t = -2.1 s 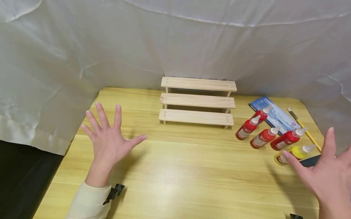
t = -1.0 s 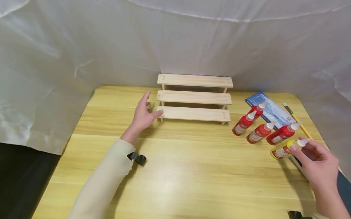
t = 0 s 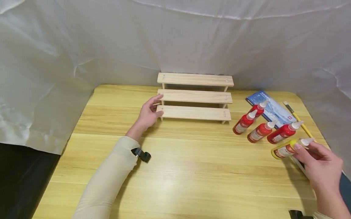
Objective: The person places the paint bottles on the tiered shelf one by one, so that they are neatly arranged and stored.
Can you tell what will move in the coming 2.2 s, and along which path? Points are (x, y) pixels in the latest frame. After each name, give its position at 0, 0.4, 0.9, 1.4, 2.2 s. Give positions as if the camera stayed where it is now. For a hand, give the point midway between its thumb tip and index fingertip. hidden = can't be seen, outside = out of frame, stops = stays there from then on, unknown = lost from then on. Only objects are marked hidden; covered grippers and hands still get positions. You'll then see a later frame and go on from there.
yellow paint bottle: (286, 149) (286, 148) (285, 146) (281, 136) (262, 112)
right hand: (299, 142) (301, 142) (301, 139) (297, 128) (276, 103)

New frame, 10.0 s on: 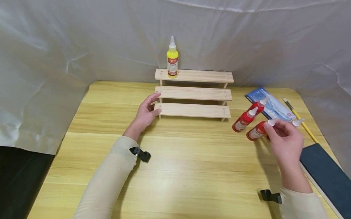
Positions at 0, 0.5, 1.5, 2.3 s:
orange-red paint bottle: (258, 130) (259, 131) (261, 134) (249, 120)
right hand: (270, 122) (268, 124) (272, 126) (262, 110)

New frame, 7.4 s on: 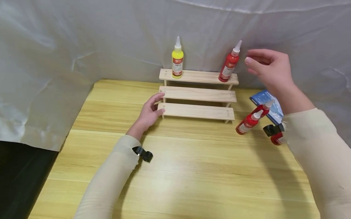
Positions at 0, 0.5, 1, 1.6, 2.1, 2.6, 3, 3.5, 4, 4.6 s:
red paint bottle: (248, 123) (248, 123) (248, 123) (248, 123) (247, 123) (247, 123) (247, 123) (245, 123) (237, 115) (220, 99)
right hand: (248, 57) (265, 72) (269, 96) (259, 113) (255, 117) (255, 117) (255, 117) (255, 114) (246, 106) (227, 88)

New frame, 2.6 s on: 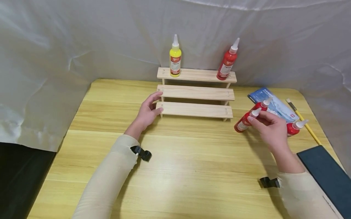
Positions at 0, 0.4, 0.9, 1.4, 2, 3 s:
red paint bottle: (246, 121) (246, 121) (244, 121) (236, 114) (218, 97) (187, 80)
right hand: (253, 115) (254, 115) (253, 112) (245, 104) (225, 86) (190, 69)

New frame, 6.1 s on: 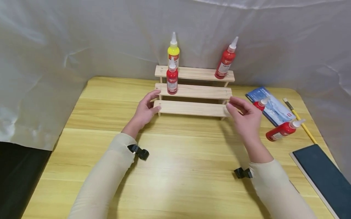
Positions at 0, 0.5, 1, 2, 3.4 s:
red paint bottle: (258, 107) (258, 107) (252, 111) (248, 111) (229, 84)
right hand: (231, 101) (268, 99) (264, 100) (261, 100) (239, 72)

